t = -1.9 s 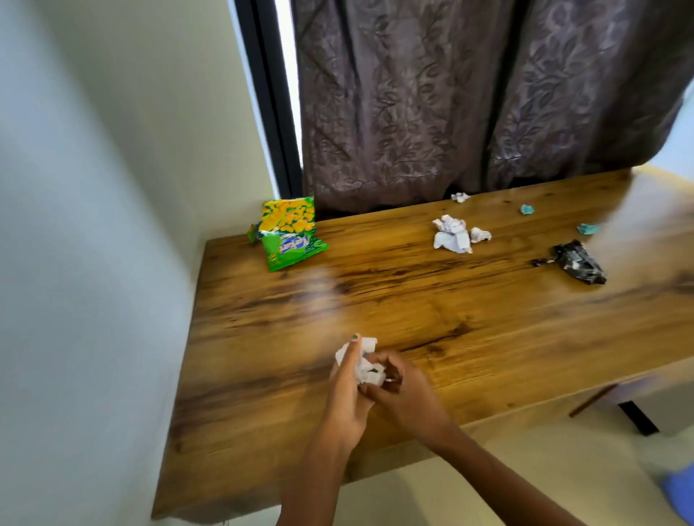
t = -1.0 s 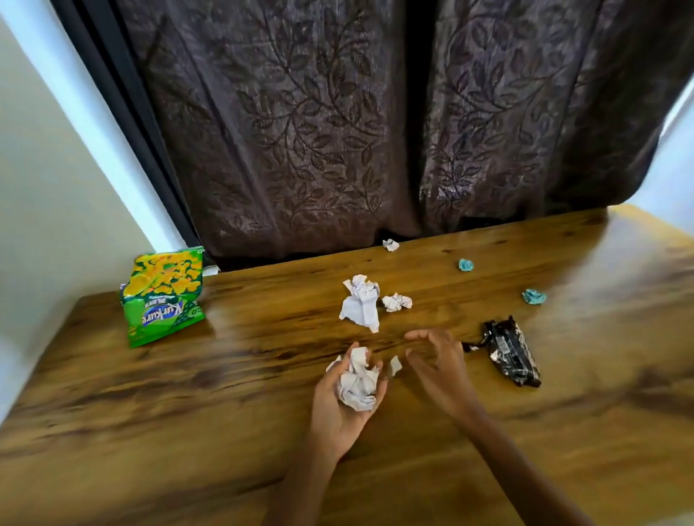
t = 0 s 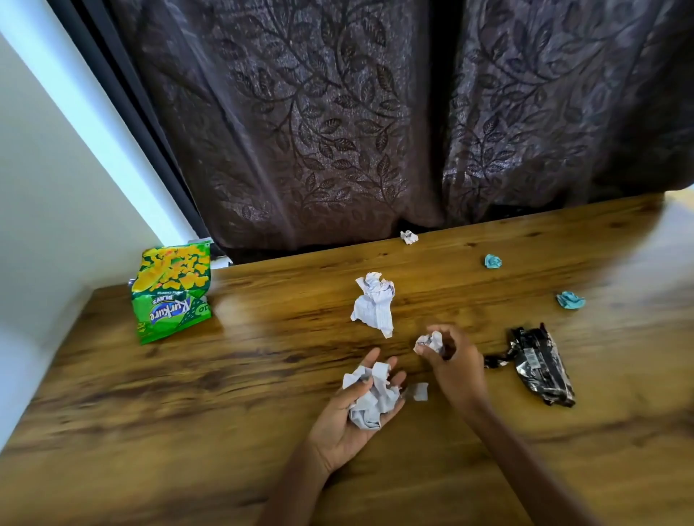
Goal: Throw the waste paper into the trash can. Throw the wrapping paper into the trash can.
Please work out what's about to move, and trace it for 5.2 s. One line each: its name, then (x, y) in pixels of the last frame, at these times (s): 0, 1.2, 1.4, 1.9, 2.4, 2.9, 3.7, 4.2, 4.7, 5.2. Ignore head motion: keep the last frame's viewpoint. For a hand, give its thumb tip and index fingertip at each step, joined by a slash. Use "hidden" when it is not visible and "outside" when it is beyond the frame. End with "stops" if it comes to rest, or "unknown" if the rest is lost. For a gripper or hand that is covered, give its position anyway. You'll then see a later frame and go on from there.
crumpled white paper wad: (371, 395) (357, 392) (351, 400) (349, 405) (402, 481) outside outside outside outside outside
large crumpled white paper: (374, 303) (374, 303) (364, 315) (408, 375) outside outside outside outside hidden hidden
left hand: (388, 388)/(388, 355) (373, 386)/(379, 372) (365, 395)/(370, 382) (373, 415)/(380, 398) outside outside outside outside outside outside
right hand: (418, 345)/(427, 329) (353, 304)/(364, 260) (359, 320)/(358, 297) (404, 369)/(397, 347) outside outside outside outside outside outside

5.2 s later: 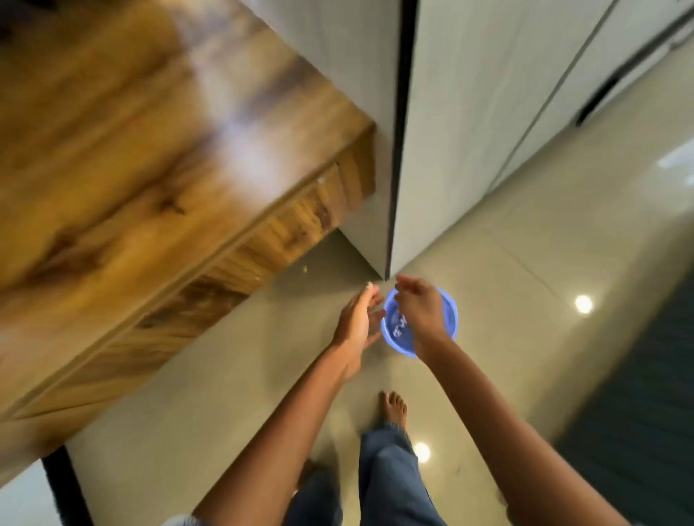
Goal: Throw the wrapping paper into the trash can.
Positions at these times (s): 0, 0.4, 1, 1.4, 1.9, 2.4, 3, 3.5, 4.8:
left hand: (370, 284)/(384, 283) (14, 276)/(29, 244) outside outside outside outside outside outside outside
right hand: (401, 295)/(396, 278) (135, 246)/(103, 217) outside outside outside outside outside outside outside

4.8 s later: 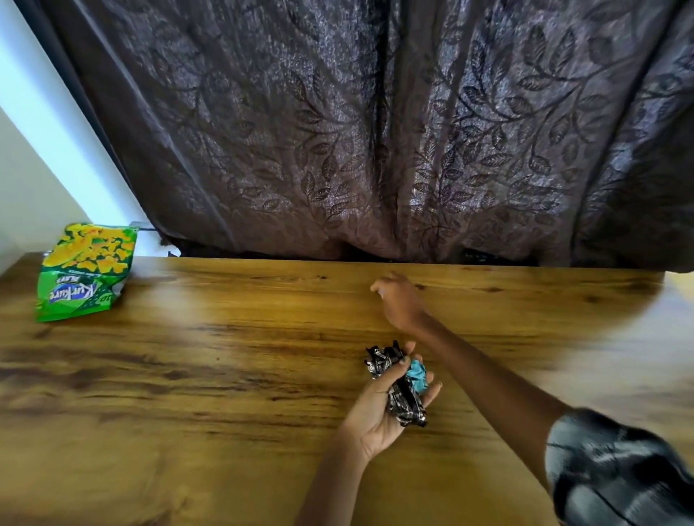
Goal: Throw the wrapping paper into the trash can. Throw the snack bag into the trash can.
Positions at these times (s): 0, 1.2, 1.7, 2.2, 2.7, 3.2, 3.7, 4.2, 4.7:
black foil wrapper: (398, 386) outside outside outside outside outside hidden hidden hidden
tiny white paper ball: (380, 291) hidden hidden hidden outside hidden hidden hidden hidden
left hand: (414, 367)/(424, 353) outside outside outside outside outside outside outside outside
right hand: (391, 297)/(372, 285) outside outside outside outside outside outside outside outside

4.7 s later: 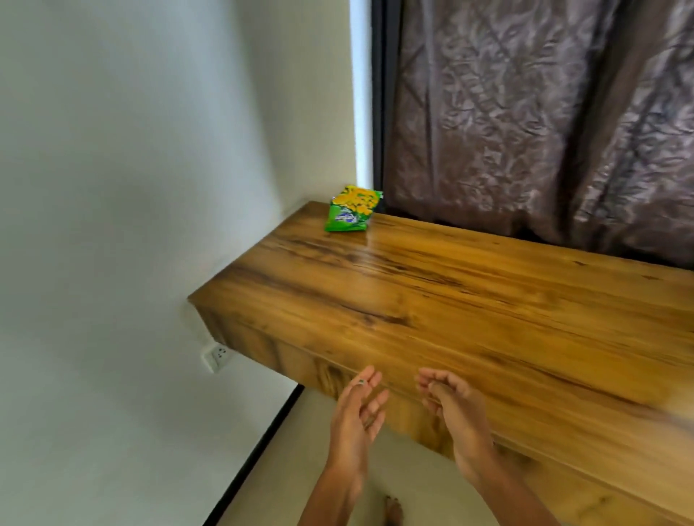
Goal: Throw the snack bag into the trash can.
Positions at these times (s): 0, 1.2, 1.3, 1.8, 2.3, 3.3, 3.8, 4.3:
green Kurkure snack bag: (352, 208) (352, 208) (350, 209) (348, 215) (343, 233) (338, 246) (339, 259) (417, 291)
left hand: (366, 382)/(381, 371) (319, 250)/(323, 241) (319, 248)/(322, 239) (320, 246)/(324, 242) (331, 241)/(335, 242) (335, 251)/(342, 234) (338, 263)/(355, 244) (411, 262)/(441, 277)
right hand: (429, 381)/(417, 373) (349, 239)/(363, 236) (348, 231)/(367, 229) (348, 232)/(352, 232) (327, 250)/(333, 247) (352, 260)/(343, 235) (335, 237)/(357, 242) (401, 282)/(421, 277)

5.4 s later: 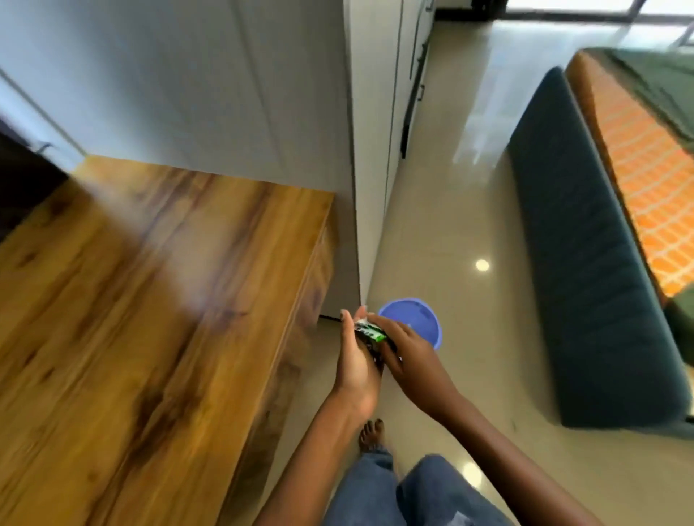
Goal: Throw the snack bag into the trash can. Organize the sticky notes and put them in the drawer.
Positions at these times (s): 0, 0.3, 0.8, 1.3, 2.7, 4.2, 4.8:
green Kurkure snack bag: (374, 337) (418, 317) (438, 295) (419, 313) (401, 333) hidden hidden
left hand: (347, 313)/(371, 302) (401, 297)/(421, 295) (424, 300)/(426, 306) (418, 316)/(406, 316) (393, 373)/(360, 367) outside outside
right hand: (378, 340)/(365, 314) (427, 322)/(416, 304) (439, 295)/(437, 295) (419, 315)/(425, 309) (404, 333)/(385, 316) outside outside

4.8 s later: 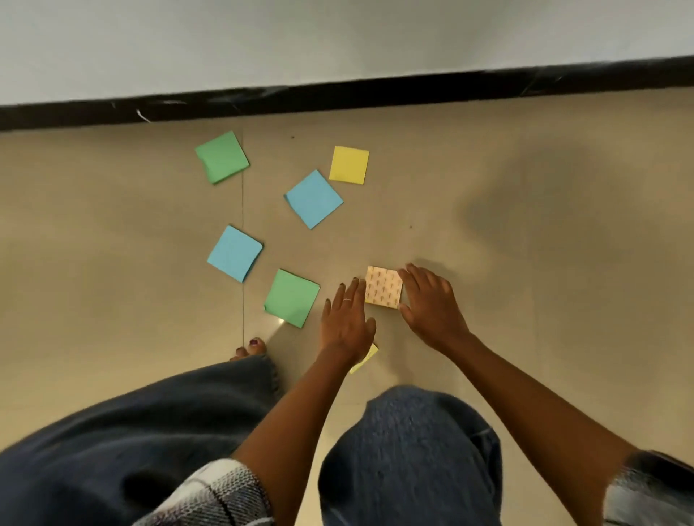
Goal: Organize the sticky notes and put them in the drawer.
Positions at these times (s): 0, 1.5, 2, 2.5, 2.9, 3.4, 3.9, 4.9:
orange patterned sticky note pad: (383, 287) (361, 284) (300, 277) (311, 258) (286, 266) (233, 309) (243, 303) (271, 281)
yellow sticky note pad: (364, 357) (364, 357) (367, 302) (370, 247) (310, 253) (257, 291) (266, 284) (291, 266)
green sticky note pad: (292, 298) (292, 298) (292, 298) (292, 298) (292, 298) (288, 295) (294, 302) (314, 243)
left hand: (375, 312)/(361, 275) (368, 285)/(359, 292) (300, 280)/(297, 277) (305, 261)/(306, 254) (288, 261)/(296, 260) (246, 307)/(246, 305) (257, 300)/(255, 298) (283, 280)/(279, 275)

